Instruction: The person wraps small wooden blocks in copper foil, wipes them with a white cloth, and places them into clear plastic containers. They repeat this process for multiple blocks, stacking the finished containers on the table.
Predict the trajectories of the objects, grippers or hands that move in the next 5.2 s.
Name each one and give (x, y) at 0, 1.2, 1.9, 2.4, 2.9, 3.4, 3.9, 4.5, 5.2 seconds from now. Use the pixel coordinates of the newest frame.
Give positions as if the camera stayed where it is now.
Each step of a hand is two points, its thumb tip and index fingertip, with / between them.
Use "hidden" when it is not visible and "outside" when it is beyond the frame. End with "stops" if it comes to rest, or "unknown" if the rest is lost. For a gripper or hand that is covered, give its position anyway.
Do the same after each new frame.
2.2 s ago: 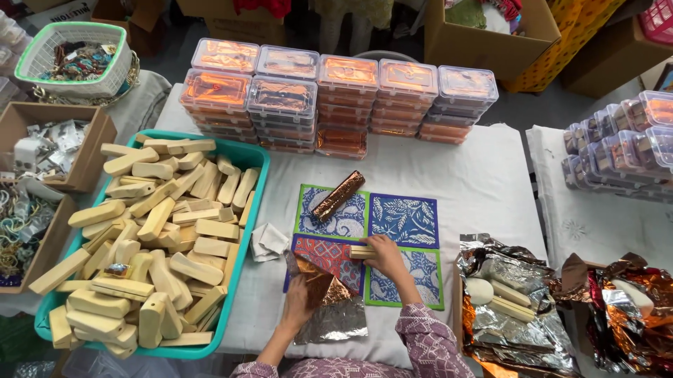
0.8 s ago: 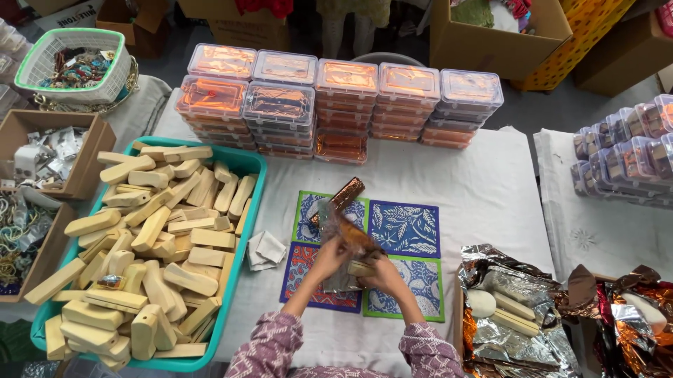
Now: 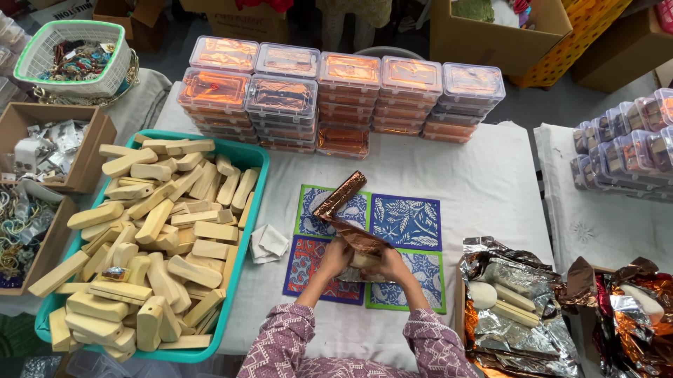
copper foil sheet: (352, 242) (362, 245) (360, 246) (361, 244) (361, 245) (361, 242) (365, 245) (367, 244) (370, 239)
left hand: (351, 247)/(353, 238) (358, 268)/(354, 253) (365, 266)/(358, 257) (363, 283)/(364, 272) (367, 271)/(363, 266) (366, 262)/(357, 256) (365, 255)/(358, 249) (359, 262)/(364, 255) (369, 256)/(372, 244)
right hand: (364, 273)/(370, 245) (374, 269)/(377, 244) (376, 264)/(379, 243) (375, 266)/(382, 250) (379, 267)/(378, 246) (379, 264)/(385, 251) (385, 257)/(385, 245) (383, 253)/(382, 243) (384, 247)/(386, 241)

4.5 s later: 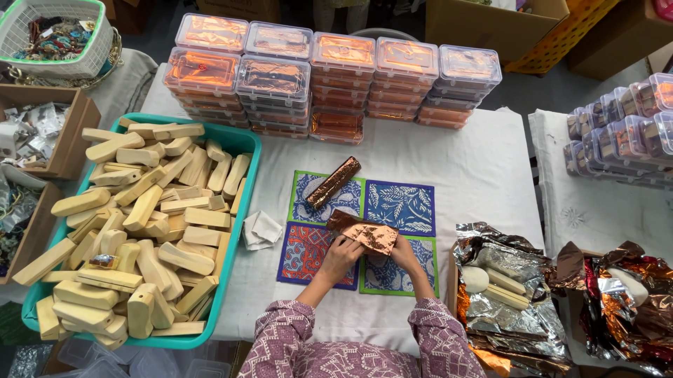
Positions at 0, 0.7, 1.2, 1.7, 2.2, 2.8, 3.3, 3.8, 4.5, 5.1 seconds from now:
left hand: (356, 251)/(362, 245) (366, 246)/(369, 234) (362, 247)/(361, 235) (362, 251)/(364, 232) (360, 253)/(358, 229) (360, 255)/(356, 234) (354, 226)/(339, 198) (336, 199)/(332, 199) (367, 256)/(365, 239) (362, 249)/(361, 233)
right hand: (379, 243)/(379, 233) (381, 237)/(384, 231) (373, 248)/(375, 231) (371, 249)/(372, 233) (371, 246)/(378, 224) (373, 255)/(374, 234) (374, 259)/(373, 237) (374, 259)/(373, 237) (374, 259)/(371, 232) (374, 250)/(381, 234)

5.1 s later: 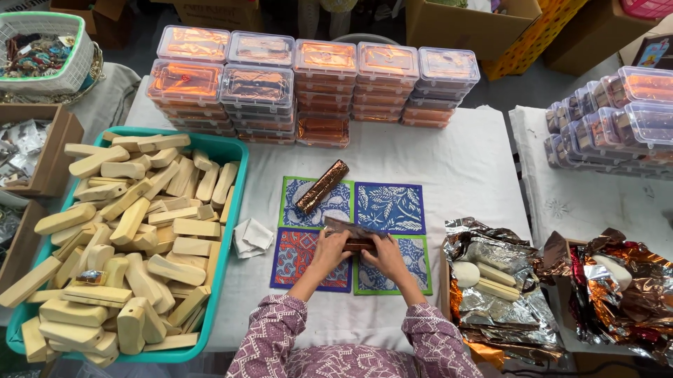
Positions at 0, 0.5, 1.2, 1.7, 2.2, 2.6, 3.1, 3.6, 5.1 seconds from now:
copper foil sheet: (354, 235) (355, 233) (358, 232) (355, 234) (354, 237) (354, 239) (353, 236) (354, 237) (340, 191)
left hand: (351, 252)/(349, 237) (356, 257)/(352, 241) (353, 245)/(346, 233) (349, 253)/(345, 230) (349, 251)/(344, 235) (350, 244)/(343, 235) (345, 235)/(339, 233) (347, 233)/(345, 220) (335, 202)/(326, 194)
right hand: (363, 252)/(369, 236) (363, 256)/(364, 237) (363, 249)/(368, 229) (363, 247)/(368, 229) (364, 248)/(366, 230) (363, 251)/(364, 230) (364, 245)/(363, 222) (364, 246)/(362, 227) (357, 244)/(363, 228)

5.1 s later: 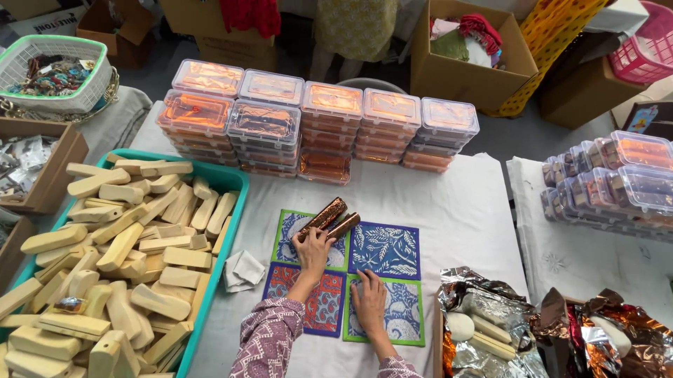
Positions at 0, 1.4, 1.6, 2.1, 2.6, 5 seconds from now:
left hand: (334, 239)/(326, 230) (334, 249)/(330, 218) (330, 246)/(336, 220) (347, 262)/(337, 237) (347, 336)/(341, 304) (357, 331)/(356, 307)

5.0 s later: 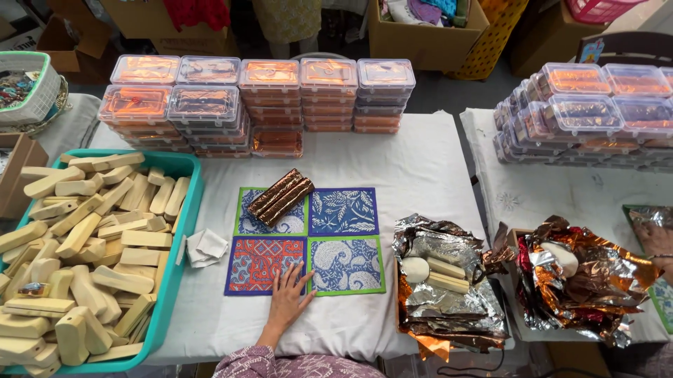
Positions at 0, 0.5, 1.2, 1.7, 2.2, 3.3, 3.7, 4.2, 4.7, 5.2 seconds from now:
clear plastic container: hidden hidden (377, 363) (301, 268) (297, 254) (300, 252) (301, 246) stops
white cloth: (206, 248) (206, 248) (206, 248) (206, 248) (206, 248) (206, 248) (206, 248) (202, 247) (305, 249) (302, 252)
left hand: (315, 292)/(312, 270) (315, 294)/(311, 270) (314, 291)/(310, 271) (278, 267)/(287, 261) (277, 271)/(273, 249) (284, 270)/(272, 249) (289, 277)/(276, 260) (220, 255)/(212, 250) (283, 231)/(285, 235) (288, 232)/(290, 240)

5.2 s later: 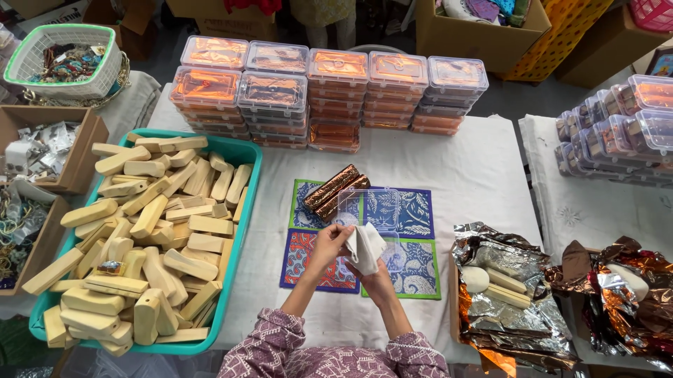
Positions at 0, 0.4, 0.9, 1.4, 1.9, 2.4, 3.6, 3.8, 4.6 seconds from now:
white cloth: (365, 248) (360, 241) (368, 241) (381, 235) (381, 235) (361, 238) (365, 248) (379, 247) (353, 233)
left hand: (351, 227)/(351, 234) (337, 225)/(339, 234) (351, 238)/(362, 240) (360, 274)/(342, 239) (360, 269)/(339, 234) (358, 269)/(341, 235) (360, 269)/(345, 236) (359, 269)/(344, 236) (354, 270)/(343, 237)
right hand: (367, 254)/(359, 243) (378, 247)/(375, 239) (370, 246)/(376, 234) (372, 253)/(372, 244) (371, 249)/(373, 233) (357, 246)/(352, 233) (374, 264)/(367, 263) (388, 260)/(378, 262) (353, 242)/(347, 236)

